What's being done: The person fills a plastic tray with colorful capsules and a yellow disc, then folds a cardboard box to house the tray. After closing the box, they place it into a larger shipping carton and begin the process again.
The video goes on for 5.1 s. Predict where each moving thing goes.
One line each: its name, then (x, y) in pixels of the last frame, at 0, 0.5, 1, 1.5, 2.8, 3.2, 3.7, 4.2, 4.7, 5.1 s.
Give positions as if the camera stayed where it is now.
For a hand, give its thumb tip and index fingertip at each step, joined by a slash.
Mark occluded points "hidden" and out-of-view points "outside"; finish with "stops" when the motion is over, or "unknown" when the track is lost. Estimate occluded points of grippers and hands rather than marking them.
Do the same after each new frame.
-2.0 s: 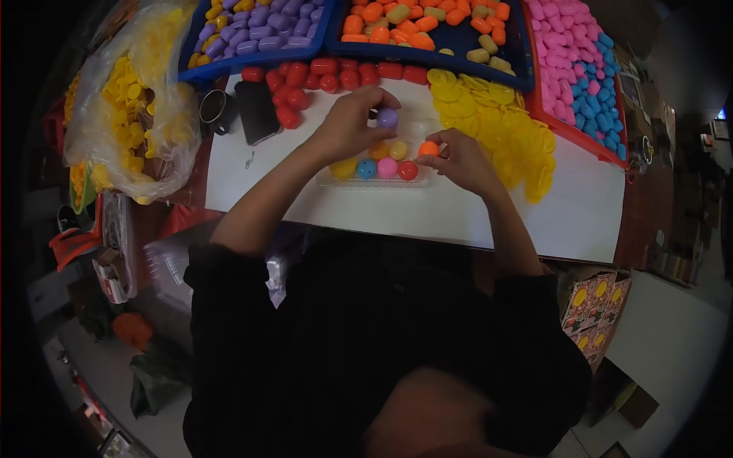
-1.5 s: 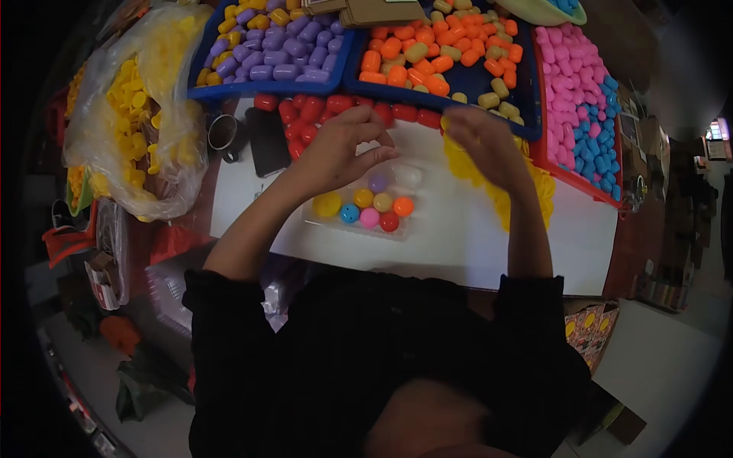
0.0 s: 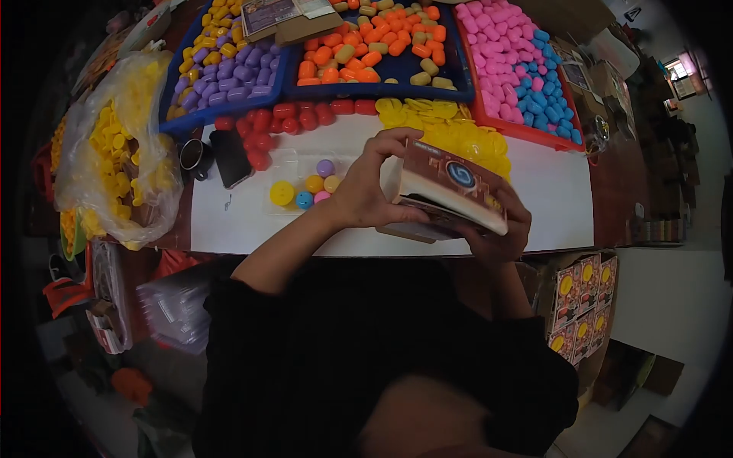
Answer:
clear plastic tray: (307, 182) (307, 182) (307, 182) (307, 182) (308, 189) (305, 193) (304, 192) (312, 198) hidden hidden
yellow plastic cylinder: (283, 194) (283, 194) (283, 194) (283, 194) (298, 193) (298, 200) (297, 200) (313, 210) hidden hidden
printed cardboard toy box: (449, 192) (433, 195) (443, 196) (434, 228) (386, 199) (384, 199) (384, 197) (382, 198) (367, 208) (377, 203)
left hand: (424, 223)/(427, 152) (428, 232)/(420, 159) (413, 238)/(405, 187) (383, 228)/(405, 225) (317, 220)/(323, 143) (296, 190)/(296, 176) (292, 198)/(289, 194) (305, 207)/(309, 208) (322, 194)/(332, 193) (346, 247)/(357, 212)
right hand: (450, 230)/(488, 212) (439, 241)/(450, 177) (461, 239)/(494, 157) (494, 268)/(515, 230) (335, 224)/(339, 204) (335, 226)/(341, 208) (336, 226)/(339, 207) (333, 228)/(336, 214) (371, 235)/(369, 201) (477, 187)/(485, 180)

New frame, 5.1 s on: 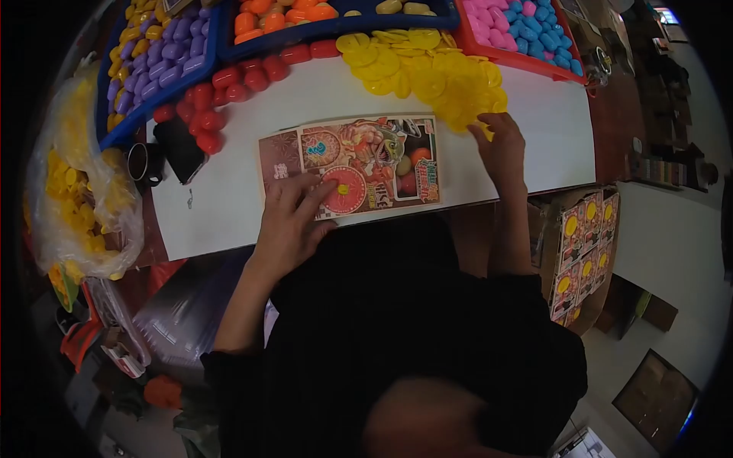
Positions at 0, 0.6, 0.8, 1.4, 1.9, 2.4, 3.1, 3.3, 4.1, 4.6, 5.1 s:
printed cardboard toy box: (355, 167) (358, 149) (353, 149) (352, 148) (359, 151) (358, 151) (358, 145) (358, 156) (323, 176) (327, 172) (345, 164)
yellow plastic disc: (482, 129) (378, 135) (368, 135) (358, 166) (356, 173) (356, 174) (359, 172) (359, 172) hidden hidden hidden
left hand: (328, 225)/(332, 184) (354, 201)/(354, 158) (349, 200)/(347, 161) (347, 198)/(336, 128) (343, 173)/(332, 154) (339, 173)/(333, 155) (286, 138)/(270, 118) (286, 140)/(277, 121) (298, 177)/(303, 127) (350, 225)/(346, 131) (323, 213)/(338, 212)
right hand: (473, 128)/(482, 119) (392, 135)/(396, 125) (380, 145)/(384, 121) (371, 178)/(372, 154) (378, 182)/(370, 158) (381, 167)/(371, 156) (358, 188)/(366, 150) (362, 209)/(375, 155) (398, 188)/(402, 148) (350, 216)/(363, 153) (386, 209)/(410, 136)

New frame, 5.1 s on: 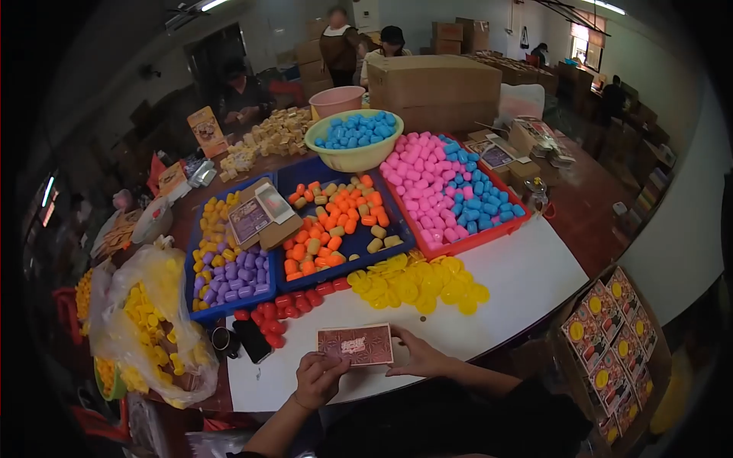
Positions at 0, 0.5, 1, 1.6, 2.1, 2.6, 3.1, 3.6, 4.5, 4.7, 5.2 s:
printed cardboard toy box: (355, 346) (628, 277) (662, 369) (658, 368) (656, 367) hidden hidden hidden hidden hidden hidden
yellow plastic disc: hidden (647, 289) (659, 359) (652, 367) (652, 365) hidden hidden hidden hidden hidden hidden
clear plastic tray: hidden hidden hidden hidden hidden hidden (214, 451) (185, 457) (371, 365) (367, 364) (353, 341)
yellow plastic cylinder: hidden hidden hidden hidden hidden hidden hidden hidden hidden (182, 301) (335, 374)
left hand: (343, 370)/(348, 365) (380, 365)/(381, 355) (266, 355)/(253, 339) outside/(205, 453) outside/(209, 456) outside/(212, 453) outside outside (165, 338)/(160, 337) (164, 304)/(163, 296) (332, 374)/(331, 366)
right hand: (384, 369)/(386, 323) (626, 312)/(651, 298) (657, 377)/(663, 364) (660, 364)/(665, 378) (658, 345)/(669, 346) (671, 292)/(684, 278) (528, 247)/(530, 230) (363, 365)/(346, 354) (374, 393)/(363, 387) (366, 392)/(356, 384) (324, 334)/(319, 320)

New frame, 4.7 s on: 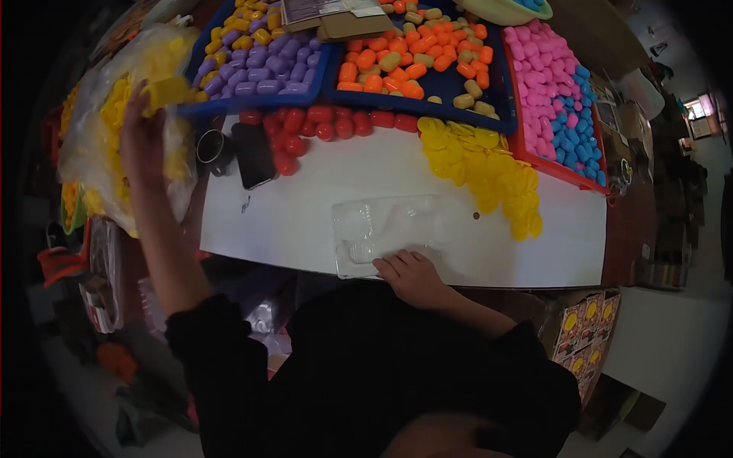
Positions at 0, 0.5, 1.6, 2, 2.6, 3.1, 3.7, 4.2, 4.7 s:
clear plastic tray: (387, 235) (392, 208) stops
yellow plastic cylinder: (167, 92) (358, 245) (368, 201) (365, 206) (357, 225) (366, 224) stops
purple capsule: hidden hidden hidden hidden hidden hidden hidden (233, 37) (251, 96)
left hand: (138, 98)/(143, 85) (352, 242)/(355, 230) (358, 196)/(357, 194) (354, 197)/(355, 196) (353, 214)/(355, 209) (297, 153)/(259, 125) (264, 39)/(252, 14) (239, 29)/(239, 26) (235, 94)/(247, 83)
right hand: (381, 279)/(375, 265) (373, 188)/(375, 166) (547, 88)/(549, 83) (572, 127)/(570, 124) (387, 238)/(373, 220) (398, 228)/(385, 218) (458, 200)/(444, 172) (471, 58)/(472, 37) (452, 47)/(461, 36)

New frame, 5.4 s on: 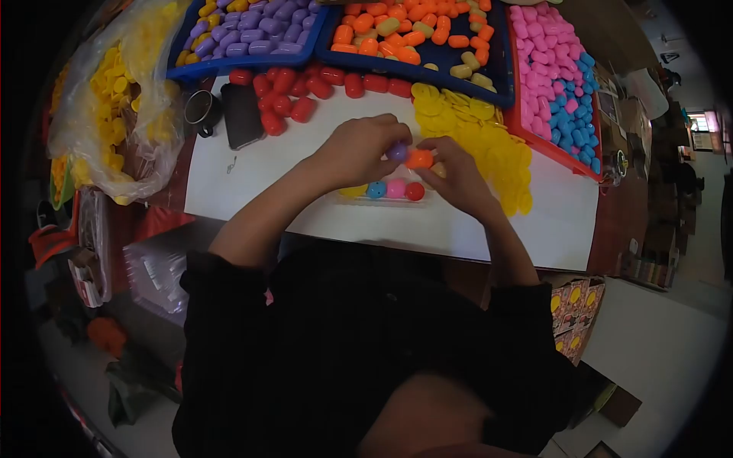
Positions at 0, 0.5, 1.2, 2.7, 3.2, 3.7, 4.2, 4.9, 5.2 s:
purple capsule: (397, 152) (336, 164) stops
yellow capsule: (302, 104) (360, 122) (353, 148) stops
orange capsule: (419, 159) (356, 166) stops
tan capsule: (438, 169) (432, 178) (377, 172) stops
printed cardboard toy box: hidden hidden hidden (502, 197) (489, 234) (474, 222) (534, 243) (465, 231) (439, 213)
left hand: (394, 155)/(406, 140) (360, 105)/(362, 102) outside (483, 189)/(496, 102) (444, 269)/(482, 219) (455, 248)/(462, 215) (451, 224)/(468, 166) (414, 201)/(450, 188) (316, 203)/(361, 125)
right hand: (419, 166)/(424, 144) (425, 192)/(426, 169) (382, 199)/(396, 164) (512, 207)/(557, 176) (483, 276)/(515, 246) (463, 263)/(495, 194) (543, 300)/(585, 254) (409, 239)/(433, 209) (401, 216)/(396, 218)

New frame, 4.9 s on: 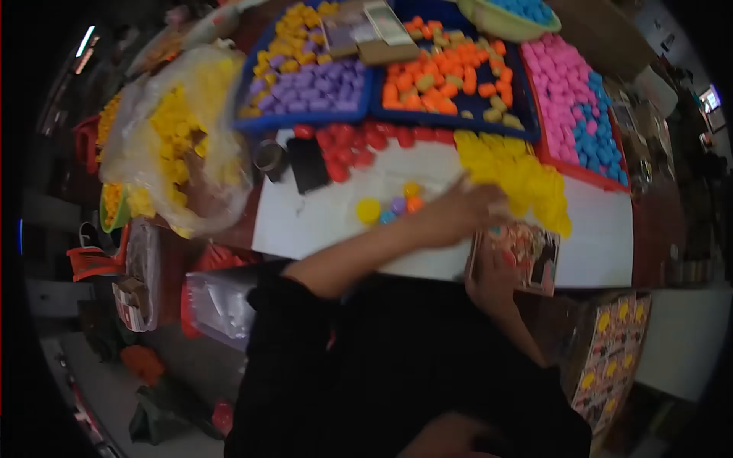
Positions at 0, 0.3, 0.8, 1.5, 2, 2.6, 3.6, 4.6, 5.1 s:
clear plastic tray: (387, 197) (387, 197) (415, 214) (379, 208) (381, 212) (390, 216) hidden hidden hidden
yellow plastic cylinder: (369, 211) (369, 212) (369, 214) (368, 216) (374, 223) (388, 229) hidden hidden hidden
blue capsule: (387, 216) (387, 216) (387, 220) (388, 225) (393, 230) hidden hidden hidden hidden
printed cardboard toy box: (515, 252) (492, 238) (481, 228) (451, 218) (455, 218) (457, 216) (437, 213) (440, 203) (435, 200)
yellow plastic disc: hidden hidden hidden hidden hidden hidden hidden (467, 183) (454, 205)
left hand: (469, 230)/(498, 214) (383, 240)/(419, 170) (384, 233)/(428, 175) (358, 214)/(351, 213) (362, 223)/(362, 226) (379, 227)/(386, 227) (174, 86)/(176, 60) (428, 240)/(435, 207) (428, 235)/(432, 185)
right hand: (466, 268)/(486, 238) (460, 244)/(456, 246) (453, 240)/(450, 239) (411, 235)/(408, 228) (409, 240)/(411, 227) (406, 240)/(409, 221) (429, 236)/(435, 229) (475, 190)/(477, 170) (466, 220)/(462, 198)

